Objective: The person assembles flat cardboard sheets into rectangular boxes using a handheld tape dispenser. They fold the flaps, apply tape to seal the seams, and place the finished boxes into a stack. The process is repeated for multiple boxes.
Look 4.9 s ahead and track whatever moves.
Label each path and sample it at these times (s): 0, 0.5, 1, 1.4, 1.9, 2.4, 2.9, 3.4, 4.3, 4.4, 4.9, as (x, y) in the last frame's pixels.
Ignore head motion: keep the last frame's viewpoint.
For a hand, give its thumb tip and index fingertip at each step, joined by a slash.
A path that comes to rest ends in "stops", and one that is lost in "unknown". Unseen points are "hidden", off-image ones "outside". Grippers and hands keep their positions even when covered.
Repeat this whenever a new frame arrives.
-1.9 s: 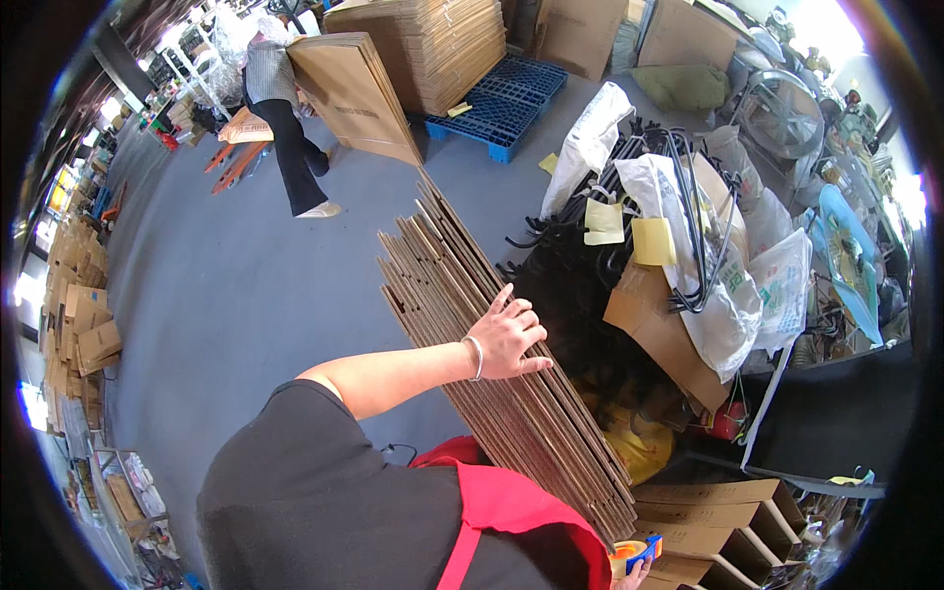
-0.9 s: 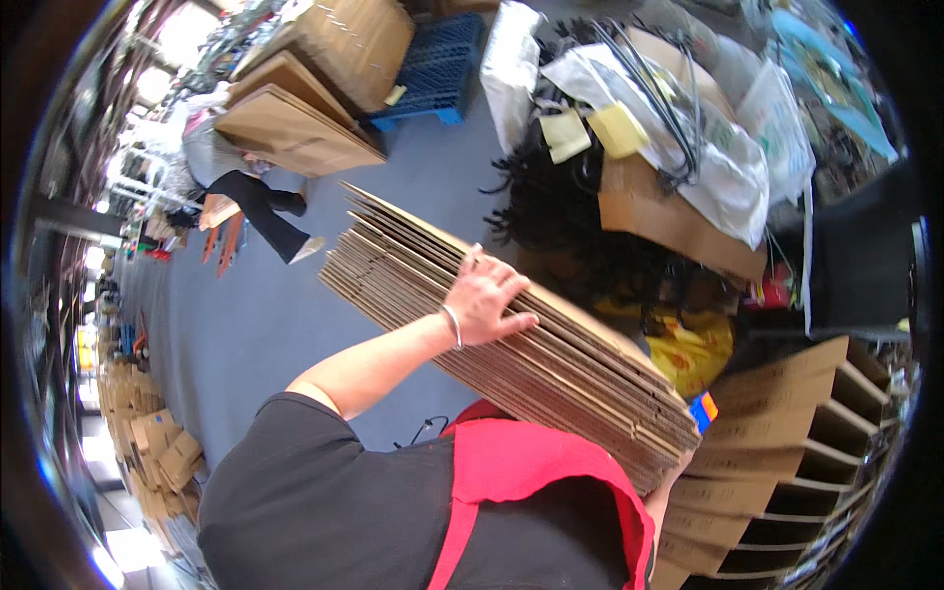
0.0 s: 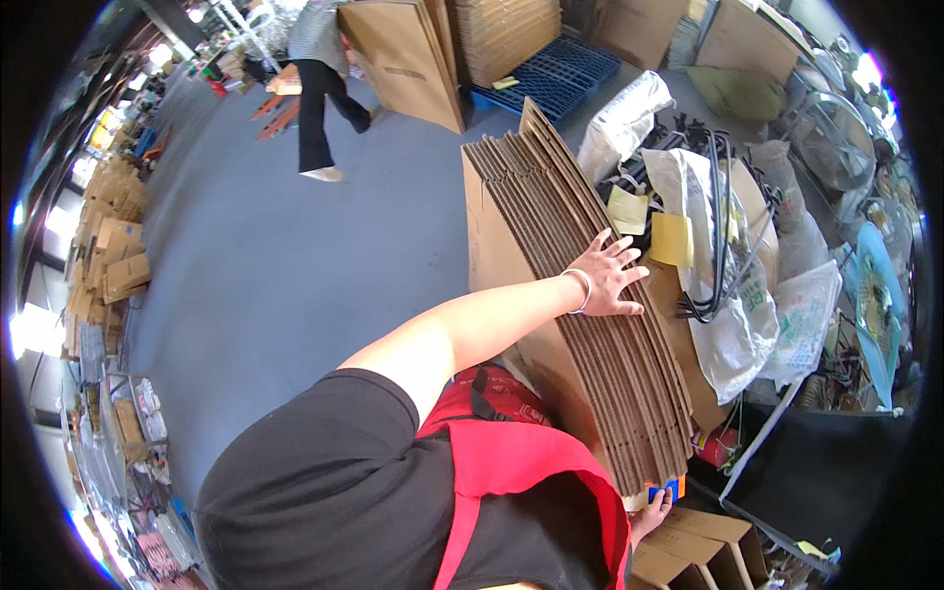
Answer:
blue and orange tape dispenser: (662, 491) (626, 520) (579, 550) (539, 526) (524, 512) (398, 548) (401, 577) (327, 523) (372, 510) (372, 512) (347, 587)
narrow cardboard box: hidden hidden (510, 319) (432, 378) (423, 356) (338, 296) (342, 401) (300, 405) (333, 409) (336, 424) (352, 438)
left hand: (639, 311)/(643, 269) (599, 349)/(640, 308) (515, 341)/(527, 317) (392, 315)/(394, 305) (387, 221)/(397, 218) (328, 172)/(363, 150) (294, 287)/(321, 283) (244, 316)/(282, 316) (328, 332)/(336, 343) (333, 347)/(344, 359) (346, 380)/(360, 394)
right hand: (663, 492)/(667, 487) (573, 533)/(575, 530) (587, 562)/(603, 557) (477, 537)/(513, 523) (476, 525)/(487, 514) (368, 542)/(398, 557) (395, 561)/(409, 572) (299, 516)/(335, 513) (362, 500)/(373, 497) (362, 501)/(375, 502) (332, 586)/outside

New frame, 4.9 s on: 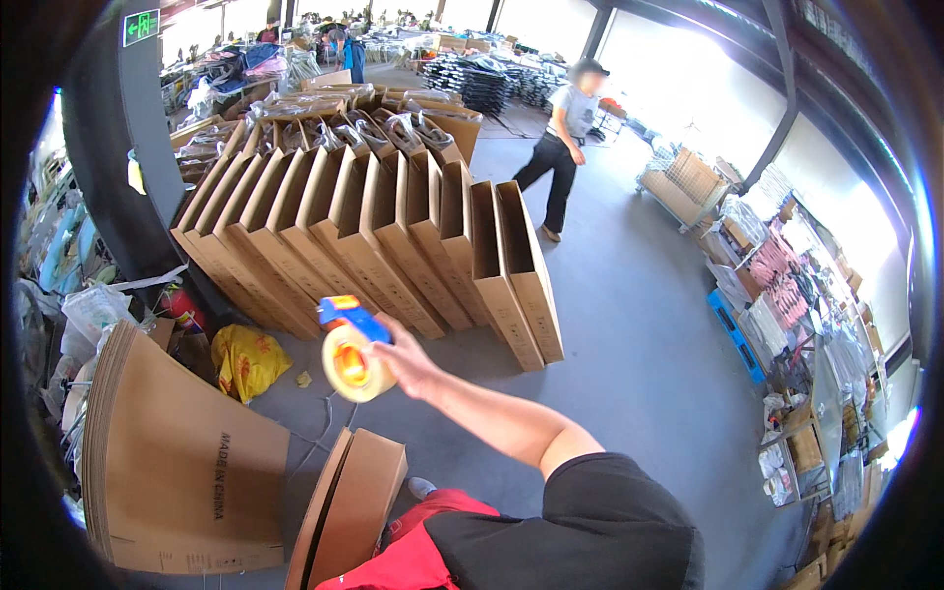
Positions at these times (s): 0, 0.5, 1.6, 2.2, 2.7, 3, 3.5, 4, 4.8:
blue and orange tape dispenser: (354, 348) (271, 530) (300, 484) (328, 376) (291, 369) (261, 395) (261, 387) (295, 395) (310, 447)
narrow cardboard box: (347, 509) (346, 538) (323, 544) (305, 537) (295, 518) (303, 523) (309, 542) (270, 526) (265, 535)
left hand: (310, 559)/(302, 540) (315, 575)/(304, 555) outside (328, 531)/(275, 502) (296, 497)/(266, 481) (310, 491)/(270, 479) (315, 500)/(276, 470) (263, 448)/(268, 439) (261, 449)/(265, 448)
right hand: (362, 352)/(368, 323) (282, 538)/(278, 518) (317, 480)/(306, 467) (341, 371)/(332, 370) (283, 391)/(294, 368) (270, 421)/(271, 384) (271, 417)/(273, 381) (307, 418)/(299, 377) (347, 468)/(304, 443)

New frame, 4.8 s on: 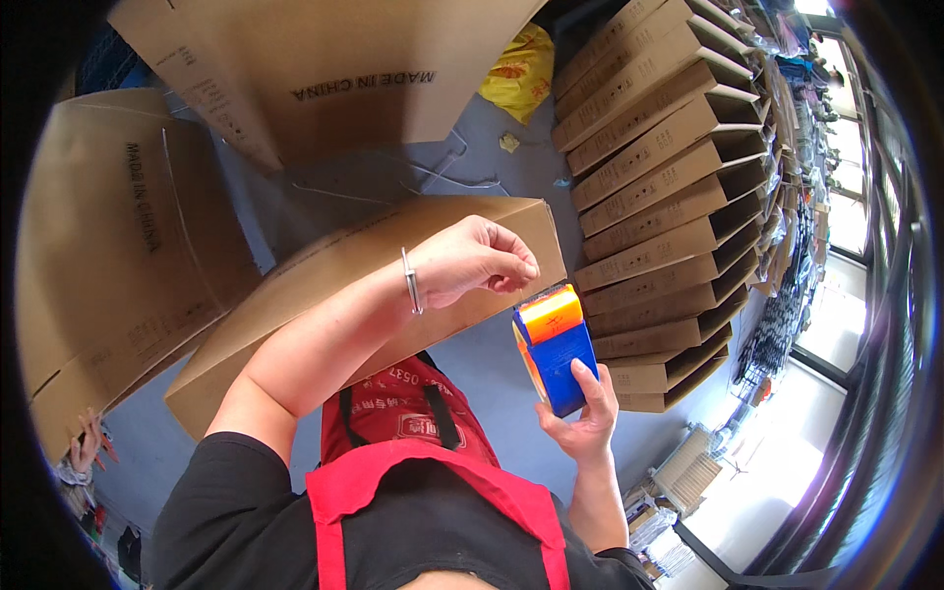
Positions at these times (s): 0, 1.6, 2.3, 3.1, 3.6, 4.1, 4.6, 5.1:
blue and orange tape dispenser: (555, 350) (520, 362) (603, 359) (637, 264) (595, 238) (605, 237) (592, 266) (508, 403)
narrow cardboard box: (354, 295) (366, 312) (320, 319) (355, 308) (370, 296) (394, 304) (366, 284) (383, 293)
left hand: (533, 272)/(533, 275) (457, 308)/(513, 248) (523, 319)/(547, 269) (540, 259)/(540, 262) (515, 264)/(499, 244) (540, 298)/(554, 250) (566, 284)/(525, 261) (490, 343)/(489, 356)
right hand: (537, 407)/(572, 363) (509, 403)/(523, 362) (599, 394)/(612, 360) (665, 287)/(649, 267) (627, 253)/(600, 239) (630, 259)/(604, 240) (590, 288)/(590, 253) (486, 449)/(520, 416)

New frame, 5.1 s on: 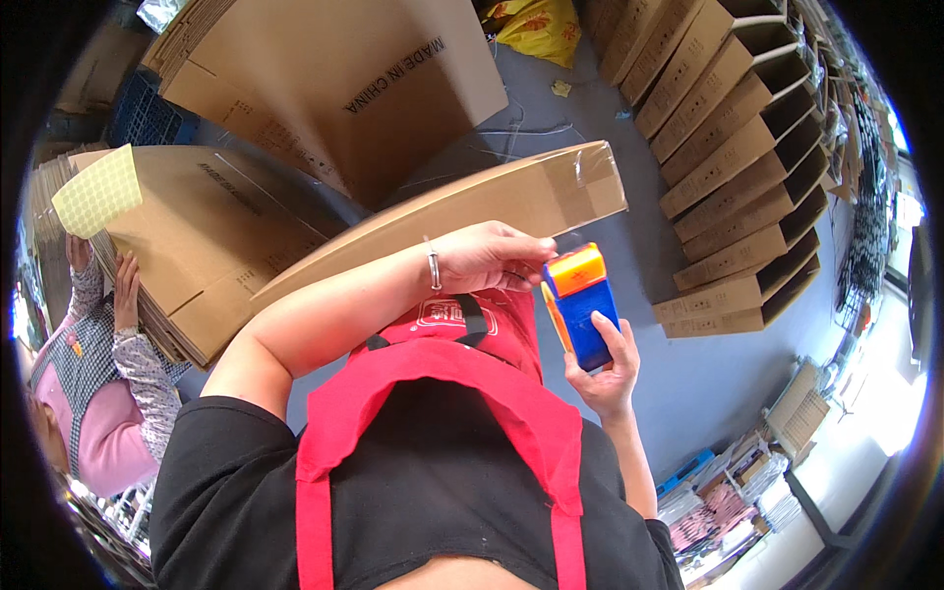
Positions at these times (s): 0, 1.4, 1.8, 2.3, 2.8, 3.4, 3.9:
blue and orange tape dispenser: (581, 305) (500, 296) (513, 323) (484, 280) (393, 368) (366, 358) (374, 341)
narrow cardboard box: (450, 221) (424, 229) (435, 236) (423, 232) (377, 258) stops
left hand: (549, 245)/(555, 262) (438, 278)/(457, 208) (429, 267)/(459, 218) (440, 261)/(461, 206) (382, 315)/(395, 321) (321, 210)/(324, 213) (336, 246)/(338, 224)
right hand: (569, 355)/(592, 314) (490, 337)/(504, 299) (504, 358)/(514, 325) (467, 273)/(481, 245) (391, 406)/(398, 375) (367, 389)/(367, 361) (371, 372)/(373, 343)

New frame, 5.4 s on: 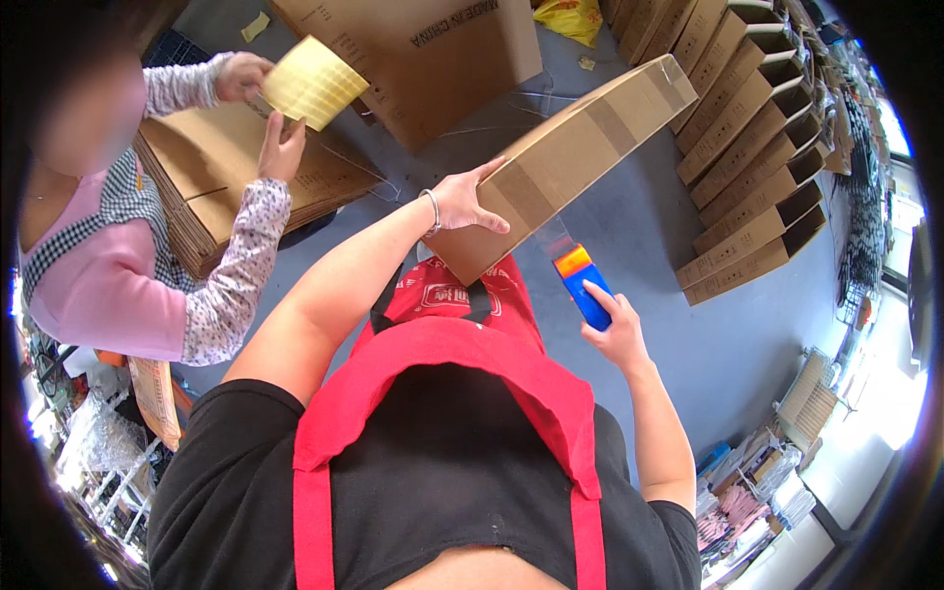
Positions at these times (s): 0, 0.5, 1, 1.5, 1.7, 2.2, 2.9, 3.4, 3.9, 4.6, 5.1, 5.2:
blue and orange tape dispenser: (584, 285) (602, 247) (531, 191) (496, 229) (508, 226) (523, 204) (530, 194) (667, 92) (565, 81) (735, 144) (737, 329) (729, 345)
narrow cardboard box: (561, 162) (563, 156) (529, 165) (529, 165) (529, 165) (501, 193) (504, 181) (558, 162) (618, 168) (651, 169) (720, 120) (713, 137)
left hand: (505, 232)/(504, 160) (500, 227)/(502, 152) (460, 219)/(473, 207) (452, 258)/(464, 249) (438, 263)/(450, 257) (430, 238)/(403, 249) (433, 185)/(405, 199) (495, 189)/(408, 175) (532, 177)/(497, 144) (649, 109)/(674, 129) (674, 231)/(651, 199) (697, 178)/(668, 149)
right hand: (585, 322)/(588, 282) (617, 260)/(587, 223) (592, 202)/(538, 183) (567, 223)/(500, 226) (581, 222)/(510, 222) (585, 205)/(518, 195) (590, 193)/(521, 187) (674, 116)/(639, 99) (586, 61)/(569, 69) (731, 161)/(710, 150) (733, 339)/(734, 332) (727, 350)/(728, 345)

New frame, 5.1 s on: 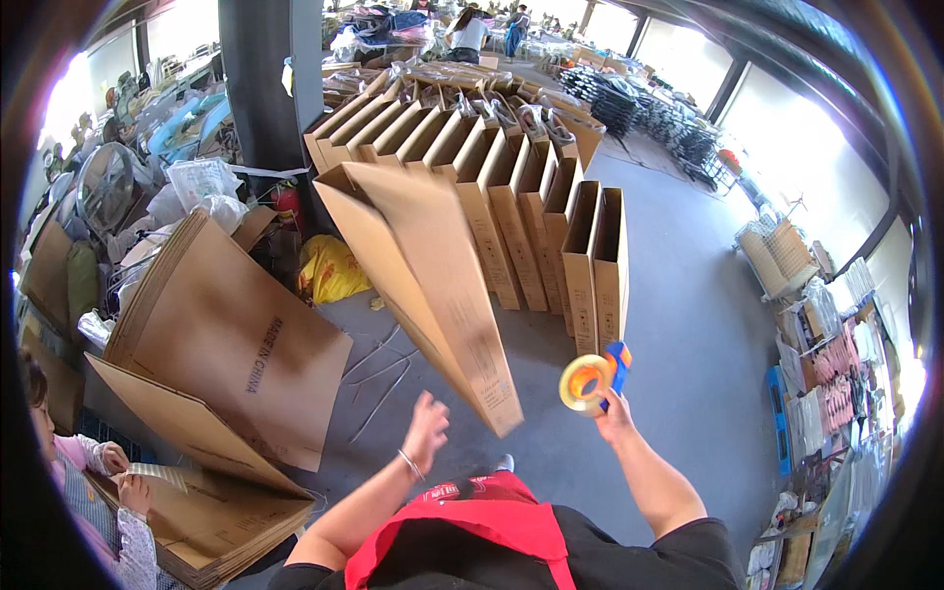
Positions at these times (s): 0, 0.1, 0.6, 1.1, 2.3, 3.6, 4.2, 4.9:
blue and orange tape dispenser: (596, 379) (609, 391) (577, 375) (649, 308) hidden (698, 315) (708, 329) hidden
narrow cardboard box: (425, 288) (439, 300) (509, 250) (505, 226) (463, 252) (652, 218) (629, 209) (576, 223)
pair of open cardboard boxes: (597, 265) (597, 265) (597, 265) (597, 265) (597, 265) (659, 302) (675, 310) (670, 320)
left hand: (442, 408)/(428, 394) (423, 361)/(405, 355) (501, 269)/(484, 248) (539, 224)/(526, 219) (512, 260)/(485, 266) (685, 260)/(673, 255) (611, 229)/(607, 221) (543, 207)/(526, 196)
right hand: (598, 390)/(599, 382) (609, 397)/(611, 390) (585, 385)/(584, 379) (650, 306)/(654, 313) (587, 233)/(592, 242) (684, 303)/(686, 308) (697, 319)/(699, 323) (703, 332)/(704, 339)

